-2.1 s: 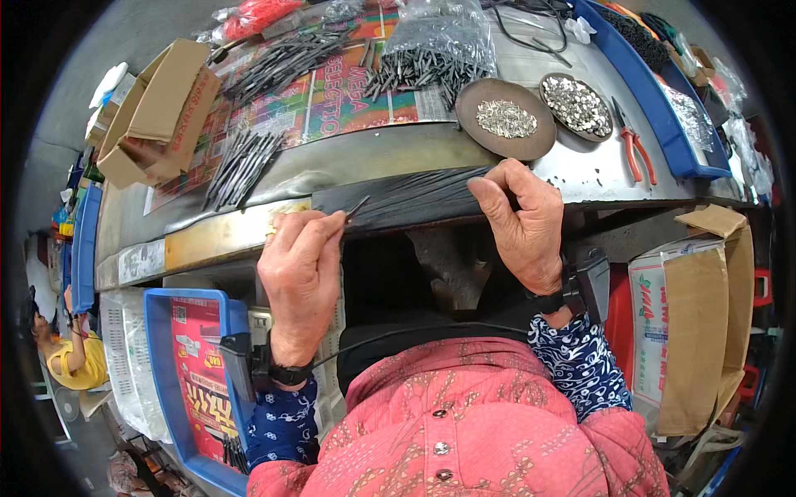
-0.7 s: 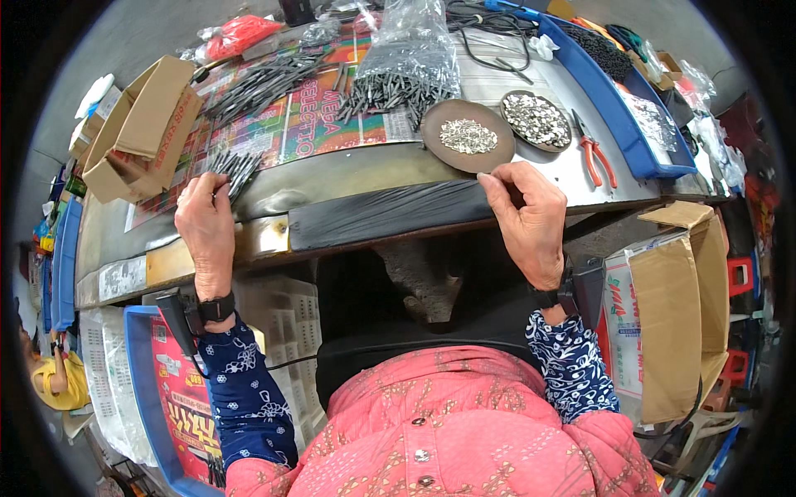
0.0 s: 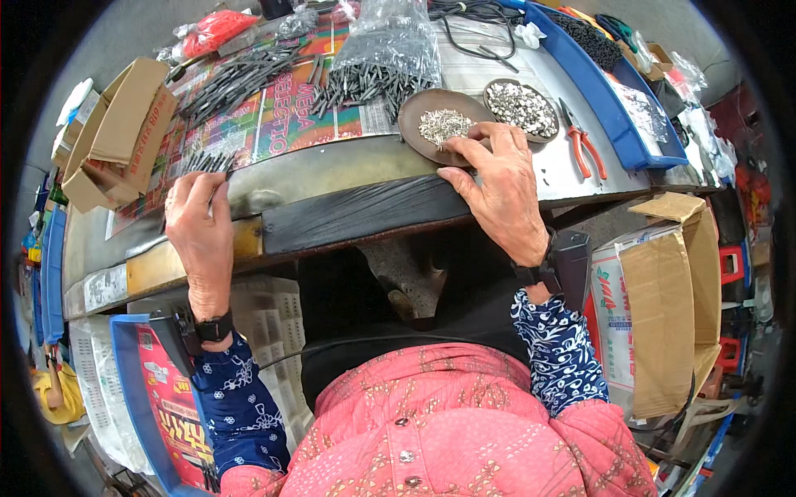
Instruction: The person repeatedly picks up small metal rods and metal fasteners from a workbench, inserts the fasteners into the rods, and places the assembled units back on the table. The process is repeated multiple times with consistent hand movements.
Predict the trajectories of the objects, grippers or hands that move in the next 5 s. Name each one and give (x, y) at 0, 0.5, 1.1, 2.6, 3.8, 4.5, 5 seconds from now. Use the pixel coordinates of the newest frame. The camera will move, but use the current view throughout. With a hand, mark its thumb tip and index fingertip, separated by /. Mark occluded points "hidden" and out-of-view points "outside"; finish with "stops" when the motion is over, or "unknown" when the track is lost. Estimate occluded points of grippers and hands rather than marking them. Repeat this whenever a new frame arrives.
left hand: (220, 186)/(218, 180) (260, 184)/(257, 176) (267, 182)/(264, 175) (268, 162)/(267, 155) (235, 101)/(228, 98) (265, 112)/(258, 108) (265, 100)/(264, 99)
right hand: (448, 171)/(458, 139) (455, 168)/(456, 141) (455, 169)/(455, 145) (454, 171)/(458, 148) (466, 158)/(471, 151) (471, 160)/(477, 152) (480, 170)/(488, 163)

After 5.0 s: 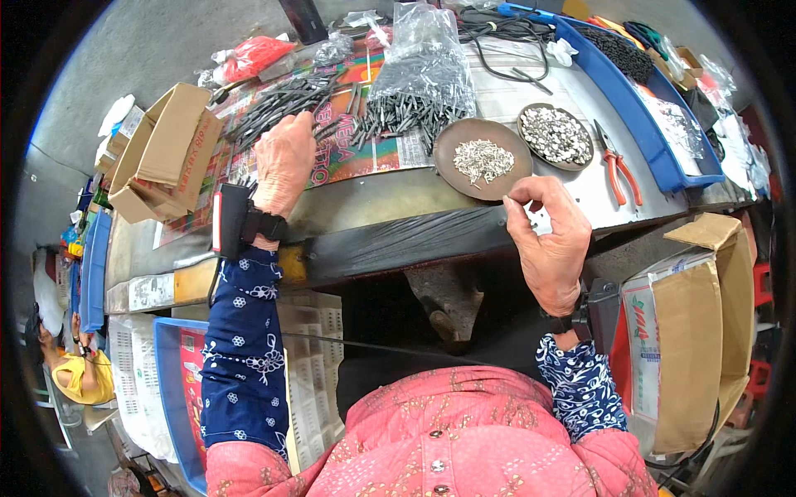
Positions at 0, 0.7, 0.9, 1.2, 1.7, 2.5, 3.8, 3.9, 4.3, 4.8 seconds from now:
dark metal rod: hidden (402, 230) (406, 243) (409, 242) (391, 256) (425, 261) (433, 265) (434, 264) (441, 272) (446, 253)
small metal pin: (505, 198) (451, 240) (439, 245) (435, 243) (434, 241) (436, 237) (444, 245) (445, 244) (450, 254) hidden
left hand: (307, 129)/(306, 127) (394, 240)/(401, 223) (399, 255)/(409, 237) (401, 249)/(408, 233) (384, 259)/(395, 250) (417, 278)/(428, 262) (425, 287)/(435, 271) (426, 287)/(435, 270) (430, 293)/(443, 279) (446, 261)/(441, 252)
right hand: (512, 202)/(519, 196) (462, 246)/(461, 236) (453, 249)/(450, 241) (451, 252)/(447, 238) (453, 248)/(445, 237) (458, 249)/(448, 235) (454, 244)/(466, 223) (454, 243)/(466, 222) (455, 255)/(449, 240) (453, 255)/(449, 241)

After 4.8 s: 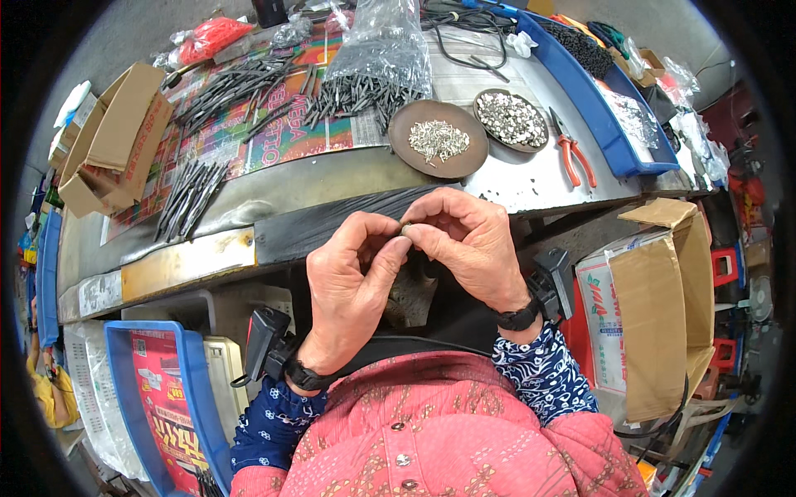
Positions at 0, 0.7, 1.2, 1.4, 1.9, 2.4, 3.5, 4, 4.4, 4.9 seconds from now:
dark metal rod: (403, 231) (364, 228) (360, 227) (358, 227) (354, 226) (381, 242) (388, 256) (389, 262) (388, 248) (372, 220)
short dark metal rod: hidden hidden hidden hidden (373, 138) (410, 206) (393, 246) (390, 253) (390, 239) (375, 213)
left hand: (403, 240)/(397, 231) (363, 235)/(357, 245) (366, 238)/(360, 247) (364, 235)/(359, 246) (354, 231)/(351, 243) (379, 248)/(377, 258) (383, 262)/(382, 267) (385, 265)/(380, 273) (385, 251)/(384, 261) (369, 222)/(371, 216)
right hand: (410, 232)/(406, 219) (392, 117)/(397, 112) (379, 123)/(389, 116) (377, 122)/(386, 116) (381, 151)/(376, 123) (408, 219)/(406, 196) (395, 219)/(402, 221) (386, 227)/(404, 232) (386, 223)/(402, 225) (549, 158)/(558, 156)

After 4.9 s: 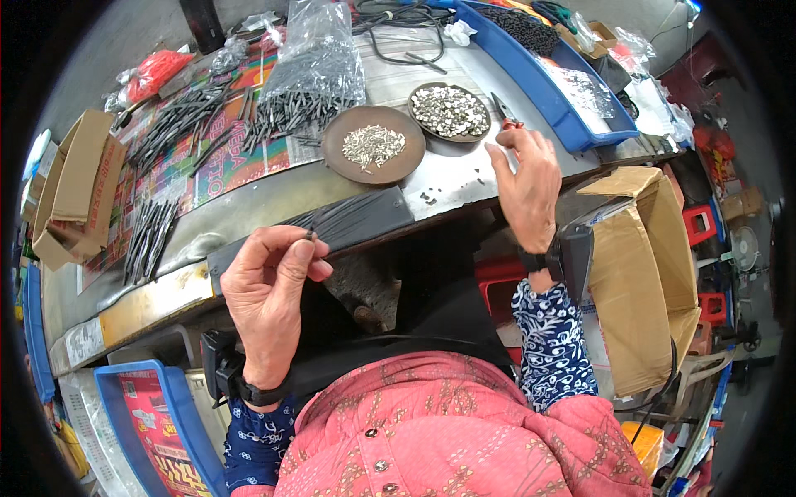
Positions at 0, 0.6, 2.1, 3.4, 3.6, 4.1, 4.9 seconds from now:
dark metal rod: (308, 239) (312, 205) (312, 207) (329, 227) (334, 233) (344, 244) (337, 256)
short dark metal rod: (311, 231) (316, 190) (316, 192) (337, 207) (341, 206) (350, 213) (347, 225)
small silver fastener: hidden hidden hidden hidden (452, 139) (357, 242) (343, 256)
left hand: (305, 242)/(309, 234) (312, 212)/(314, 205) (311, 211)/(313, 206) (326, 240)/(325, 224) (329, 243)/(330, 225) (336, 254)/(339, 237) (335, 264)/(336, 247)
right hand: (493, 145)/(502, 141) (522, 130)/(538, 120) (495, 125)/(513, 132) (463, 145)/(466, 136) (456, 145)/(459, 140) (364, 246)/(363, 233) (345, 255)/(360, 227)

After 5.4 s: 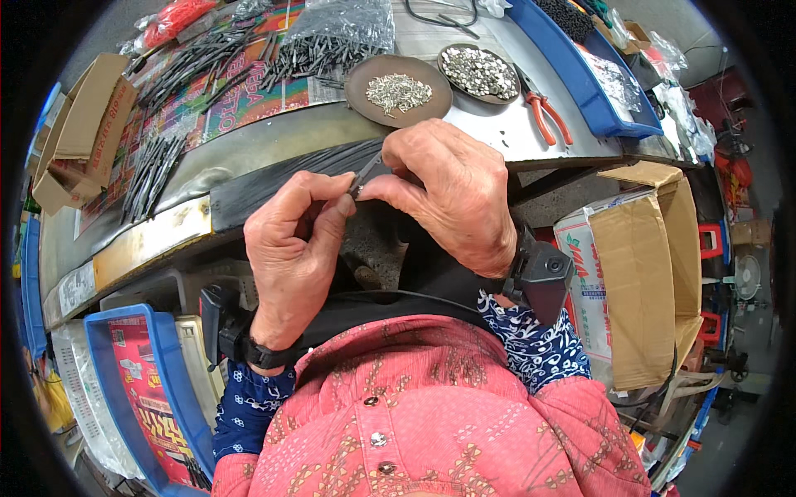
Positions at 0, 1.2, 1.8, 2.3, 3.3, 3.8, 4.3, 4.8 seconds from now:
short dark metal rod: (369, 166) (354, 161) (362, 159) (361, 164) (360, 166) (349, 172) (337, 170) (339, 169)
left hand: (347, 200)/(352, 185) (341, 200)/(344, 185) (345, 202)/(348, 187) (343, 205)/(346, 187) (340, 214)/(345, 199) (335, 215)/(336, 201) (329, 210)/(327, 199) (320, 212)/(321, 199)
right hand: (369, 187)/(390, 158) (357, 193)/(368, 176) (355, 182)/(370, 184) (347, 174)/(382, 115) (337, 188)/(357, 193) (332, 193)/(356, 195) (324, 192)/(348, 193) (315, 194)/(346, 196)

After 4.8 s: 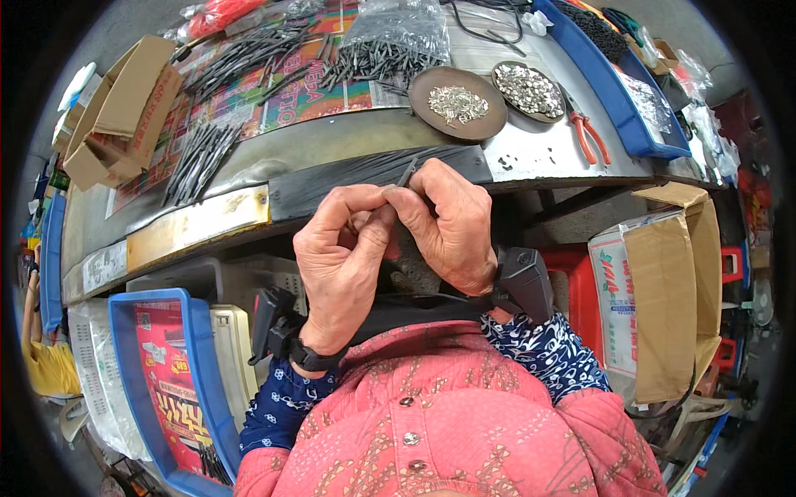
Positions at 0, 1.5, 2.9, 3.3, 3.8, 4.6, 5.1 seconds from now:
short dark metal rod: (408, 171) (252, 149) hidden hidden hidden hidden hidden
dark metal rod: hidden hidden (309, 80) (397, 176) (407, 199) stops
small metal pin: hidden hidden (455, 145) (429, 173) (416, 184) stops
left hand: (386, 211)/(388, 199) (237, 170)/(237, 162) (298, 88)/(293, 86) (387, 193)/(390, 178) (399, 219)/(403, 202) (399, 225)/(396, 200) (399, 227)/(398, 201)
right hand: (384, 193)/(412, 198) (467, 144)/(475, 128) (464, 150)/(470, 140) (437, 179)/(442, 168) (428, 186)/(434, 179) (427, 187)/(434, 180) (421, 188)/(431, 180)

